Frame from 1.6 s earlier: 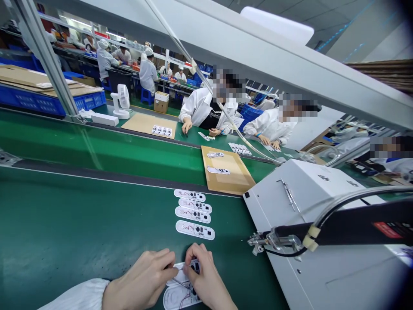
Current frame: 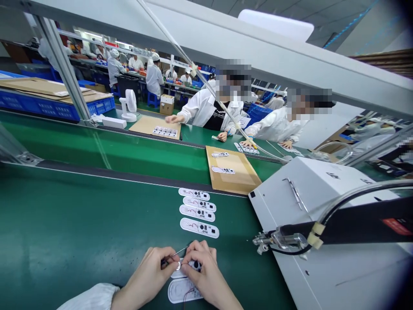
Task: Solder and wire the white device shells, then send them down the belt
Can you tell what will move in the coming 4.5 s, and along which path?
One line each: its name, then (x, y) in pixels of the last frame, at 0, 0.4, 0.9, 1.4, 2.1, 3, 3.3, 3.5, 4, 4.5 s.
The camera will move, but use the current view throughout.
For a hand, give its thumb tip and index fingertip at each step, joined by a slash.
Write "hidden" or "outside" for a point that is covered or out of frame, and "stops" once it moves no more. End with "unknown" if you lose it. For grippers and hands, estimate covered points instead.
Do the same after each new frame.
white oval device shell with circuit board: (188, 267) (189, 269) (188, 272) (188, 267) (188, 266) (196, 240) stops
white oval device shell with circuit board: (187, 289) (187, 289) (187, 289) (187, 289) (187, 289) (187, 289) (191, 291) (188, 272) (189, 266) (188, 266)
small blue-handled screwdriver: (173, 256) (178, 261) (171, 256) (168, 270) hidden (170, 245) (167, 259) (176, 271) (179, 253) (177, 270)
left hand: (178, 262)/(179, 268) (176, 260)/(178, 270) (169, 255)/(170, 264) (166, 272)/(169, 275) (158, 266)/(165, 273) (160, 240)/(163, 250) (163, 254)/(161, 267) (179, 284)/(171, 283) (175, 253)/(176, 263) (170, 259)/(178, 272)
right hand: (183, 266)/(182, 271) (186, 262)/(185, 269) (187, 270)/(184, 276) (189, 270)/(186, 276) (190, 267)/(185, 272) (199, 244)/(193, 243) (196, 297)/(195, 295) (199, 279)/(192, 273) (193, 264)/(192, 268) (194, 261)/(191, 264)

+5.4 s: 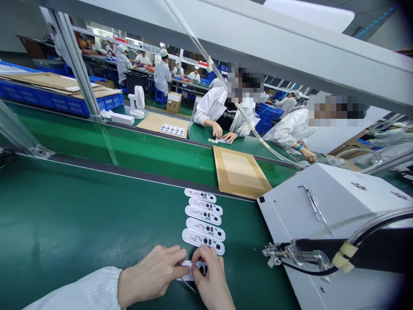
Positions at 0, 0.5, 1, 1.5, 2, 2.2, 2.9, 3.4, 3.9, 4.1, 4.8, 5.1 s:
white oval device shell with circuit board: (193, 270) (192, 277) (192, 282) (191, 278) (189, 277) (188, 277) (188, 276) (188, 276) (189, 275) (189, 274) (204, 260) (203, 259)
small blue-handled screwdriver: (182, 281) (173, 260) (175, 264) (176, 267) (179, 275) (179, 274) (178, 272) hidden hidden hidden (164, 228) (169, 222)
left hand: (171, 269)/(182, 276) (179, 267)/(182, 270) (180, 269)/(184, 277) (176, 271)/(181, 278) (174, 273)/(184, 281) (174, 274)/(184, 280) (173, 272)/(179, 282) (166, 271)/(168, 282) (157, 282)/(166, 286) (167, 284)/(170, 284) (162, 226)/(166, 230) (170, 227)/(174, 225)
right hand: (200, 270)/(194, 266) (185, 278)/(181, 275) (185, 278)/(185, 279) (188, 270)/(188, 280) (187, 271)/(185, 280) (188, 271)/(184, 279) (189, 273)/(185, 284) (190, 274)/(186, 284) (190, 274)/(187, 283) (190, 274)/(188, 283) (222, 263)/(222, 263) (366, 302)/outside

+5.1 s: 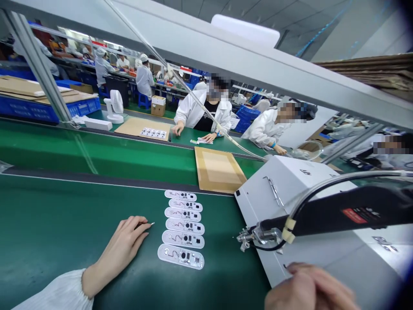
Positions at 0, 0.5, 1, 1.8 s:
small blue-handled screwdriver: (148, 226) (131, 236) stops
black electric screwdriver with feed tube: (323, 219) (308, 216) (269, 215) (251, 213)
left hand: (147, 231)/(152, 228) (179, 257)/(191, 253) (181, 254)/(193, 250) (182, 254)/(190, 251)
right hand: (298, 265)/(304, 273) (293, 207)/(284, 204) (298, 209)/(268, 210) (265, 212)/(252, 207)

